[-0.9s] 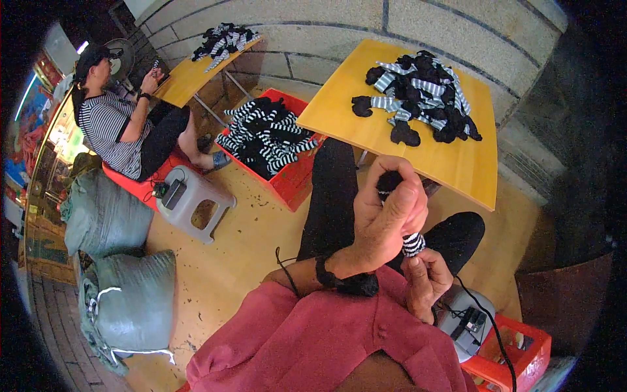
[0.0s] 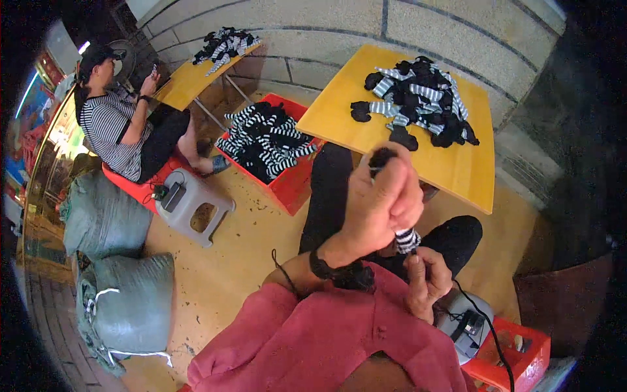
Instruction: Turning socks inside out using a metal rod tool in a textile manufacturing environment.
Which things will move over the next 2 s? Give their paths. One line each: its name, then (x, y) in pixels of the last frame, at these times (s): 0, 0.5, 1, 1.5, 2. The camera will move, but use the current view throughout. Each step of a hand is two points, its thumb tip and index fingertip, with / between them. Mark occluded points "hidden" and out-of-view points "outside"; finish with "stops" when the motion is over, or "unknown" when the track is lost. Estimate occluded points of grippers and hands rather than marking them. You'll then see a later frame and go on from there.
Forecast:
black and white striped sock: (400, 216) (409, 206) (399, 204) (396, 193) (388, 181)
left hand: (385, 159)/(407, 168) (428, 210)/(429, 207) (410, 175)/(417, 180) (412, 190)/(424, 189) (369, 139)/(390, 133)
right hand: (418, 255)/(417, 251) (414, 254)/(416, 251) (410, 261)/(413, 251) (423, 254)/(420, 238) (415, 264)/(419, 250)

